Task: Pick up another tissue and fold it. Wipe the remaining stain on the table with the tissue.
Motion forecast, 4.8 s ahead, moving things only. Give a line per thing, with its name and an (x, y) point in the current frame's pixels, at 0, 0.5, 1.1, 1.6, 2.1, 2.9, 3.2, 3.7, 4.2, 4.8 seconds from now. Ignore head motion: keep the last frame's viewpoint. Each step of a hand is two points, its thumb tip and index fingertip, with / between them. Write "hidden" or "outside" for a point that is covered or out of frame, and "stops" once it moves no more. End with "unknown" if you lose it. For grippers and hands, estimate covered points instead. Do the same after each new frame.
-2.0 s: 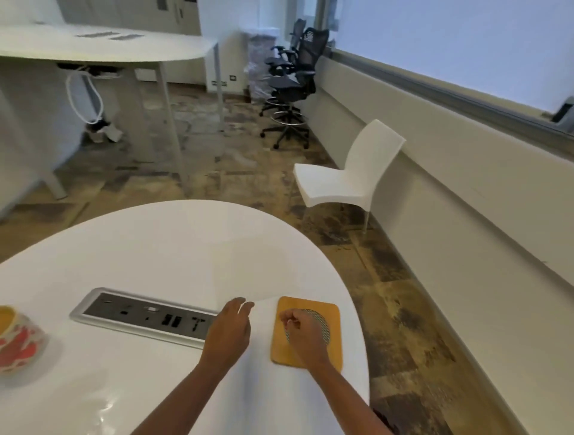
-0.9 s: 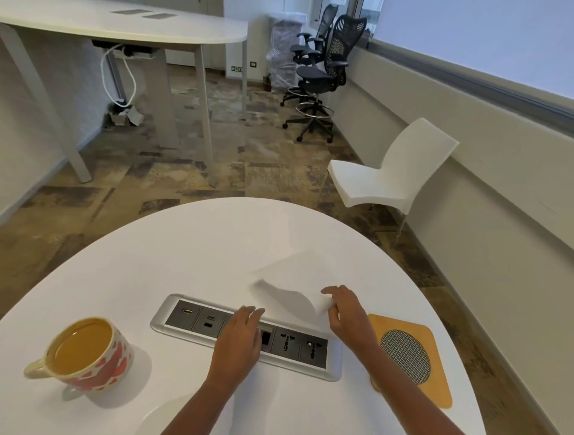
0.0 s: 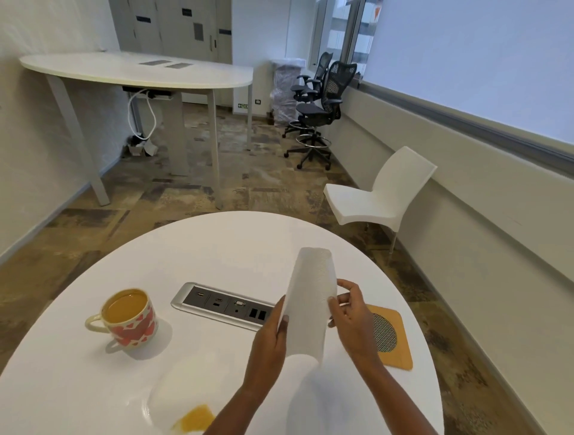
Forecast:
white paper tissue: (309, 303) (306, 332) (286, 370) (258, 361) (264, 349) (264, 343) (256, 373) (249, 379) (240, 379) (285, 402)
left hand: (285, 315)/(289, 294) (301, 368)/(316, 362) (280, 386)/(285, 377) (239, 362)/(251, 351) (222, 313)/(228, 301) (241, 338)/(234, 314) (226, 350)/(234, 341) (206, 362)/(216, 363) (201, 353)/(218, 349) (135, 406)/(135, 388)
right hand: (329, 296)/(332, 281) (302, 348)/(325, 312) (323, 338)/(315, 329) (273, 340)/(273, 325) (263, 340)/(270, 321) (273, 338)/(274, 324) (281, 348)/(271, 341) (282, 342)/(270, 346) (246, 388)/(239, 366) (263, 428)/(267, 391)

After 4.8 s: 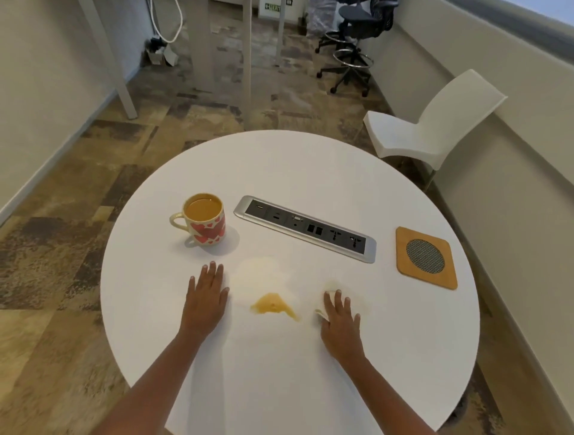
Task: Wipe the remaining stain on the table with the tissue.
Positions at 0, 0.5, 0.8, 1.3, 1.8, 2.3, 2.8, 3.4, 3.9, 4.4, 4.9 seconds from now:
white paper tissue: (342, 300) (291, 305) (266, 286) (240, 311) (245, 314) (252, 309) (257, 260) (309, 249) (237, 272) (268, 312) (332, 282)
left hand: (227, 286)/(218, 276) (211, 292)/(205, 281) (202, 286)/(198, 271) (200, 274)/(199, 259) (201, 273)/(201, 260) (202, 274)/(200, 261) (201, 275)/(200, 261) (201, 272)/(201, 259) (194, 270)/(201, 257) (202, 292)/(203, 281) (209, 302)/(202, 282)
right hand: (327, 316)/(327, 290) (266, 309)/(282, 288) (239, 295)/(250, 271) (255, 336)/(228, 323) (256, 346)/(246, 307) (242, 349)/(242, 324) (258, 266)/(257, 254) (300, 252)/(308, 243) (240, 276)/(235, 267) (275, 309)/(264, 304) (347, 281)/(338, 275)

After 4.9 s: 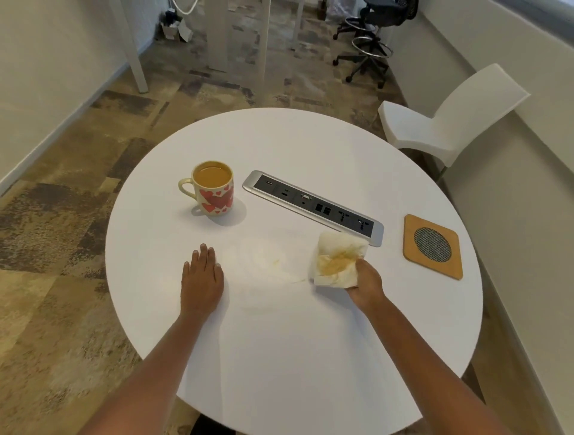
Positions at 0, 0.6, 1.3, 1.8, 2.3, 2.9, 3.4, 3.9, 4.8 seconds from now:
white paper tissue: (338, 260) (342, 301) (296, 282) (297, 263) (210, 239) (253, 230) (179, 261) (243, 255) (263, 209)
left hand: (214, 268)/(207, 249) (218, 278)/(212, 262) (209, 268)/(210, 247) (205, 260)/(205, 247) (201, 258)/(206, 246) (196, 251)/(204, 237) (193, 249)/(203, 238) (198, 254)/(202, 244) (207, 251)/(211, 237)
right hand: (354, 260)/(345, 255) (338, 290)/(335, 270) (331, 320)/(324, 293) (339, 295)/(348, 283) (247, 265)/(249, 268) (302, 269)/(304, 251) (229, 294)/(224, 286) (285, 326)/(298, 305) (306, 244)/(307, 233)

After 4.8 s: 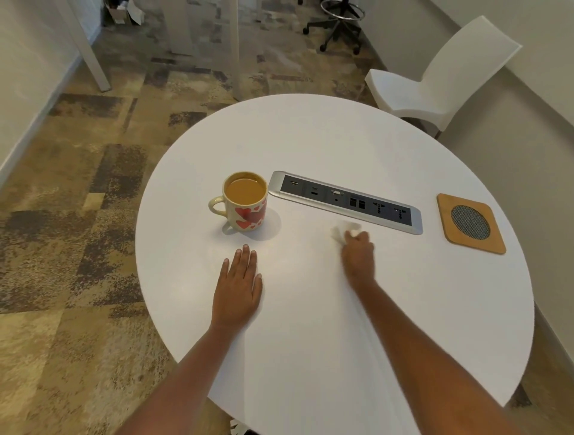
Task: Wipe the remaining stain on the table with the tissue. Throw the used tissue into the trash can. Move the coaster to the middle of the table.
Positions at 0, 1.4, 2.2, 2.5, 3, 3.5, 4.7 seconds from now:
white paper tissue: (346, 232) (454, 303) outside outside outside outside hidden
left hand: (258, 275)/(252, 255) (347, 274)/(333, 286) (497, 281)/(494, 266) (523, 285)/(517, 269) (515, 273)/(508, 259) (496, 258)/(495, 256) (458, 223)/(460, 224)
right hand: (353, 245)/(349, 232) (391, 312)/(371, 297) outside/(572, 314) outside (572, 322)/(565, 330) (560, 299)/(547, 292) (504, 245)/(497, 240)

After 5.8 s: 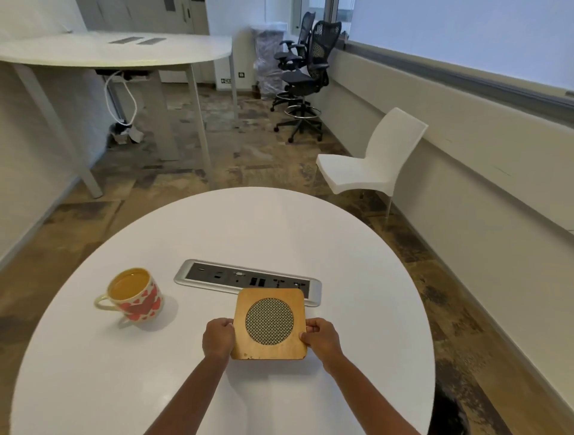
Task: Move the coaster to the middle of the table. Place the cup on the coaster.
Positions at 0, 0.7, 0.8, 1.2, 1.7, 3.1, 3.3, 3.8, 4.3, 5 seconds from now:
square wooden coaster with mesh center: (269, 322) (225, 333) (226, 332) (222, 337) stops
cream mug with red hearts: (135, 295) (135, 295) (135, 295) (135, 295) (135, 295) (165, 302) (183, 300) (222, 308) (227, 317) (226, 321)
left hand: (226, 329)/(236, 325) (183, 333)/(189, 329) (183, 332)/(189, 327) (179, 336)/(182, 330) (174, 326)/(175, 304) (108, 307)/(115, 298) (125, 301)/(134, 293) (169, 300)/(178, 295) (177, 307)/(186, 303) (180, 310)/(186, 307)
right hand: (302, 338)/(304, 328) (252, 351)/(255, 341) (250, 354)/(254, 343) (254, 360)/(254, 348) (216, 326)/(230, 300) (126, 311)/(153, 272) (144, 311)/(173, 271) (183, 320)/(217, 278) (187, 328)/(225, 286) (188, 330)/(226, 288)

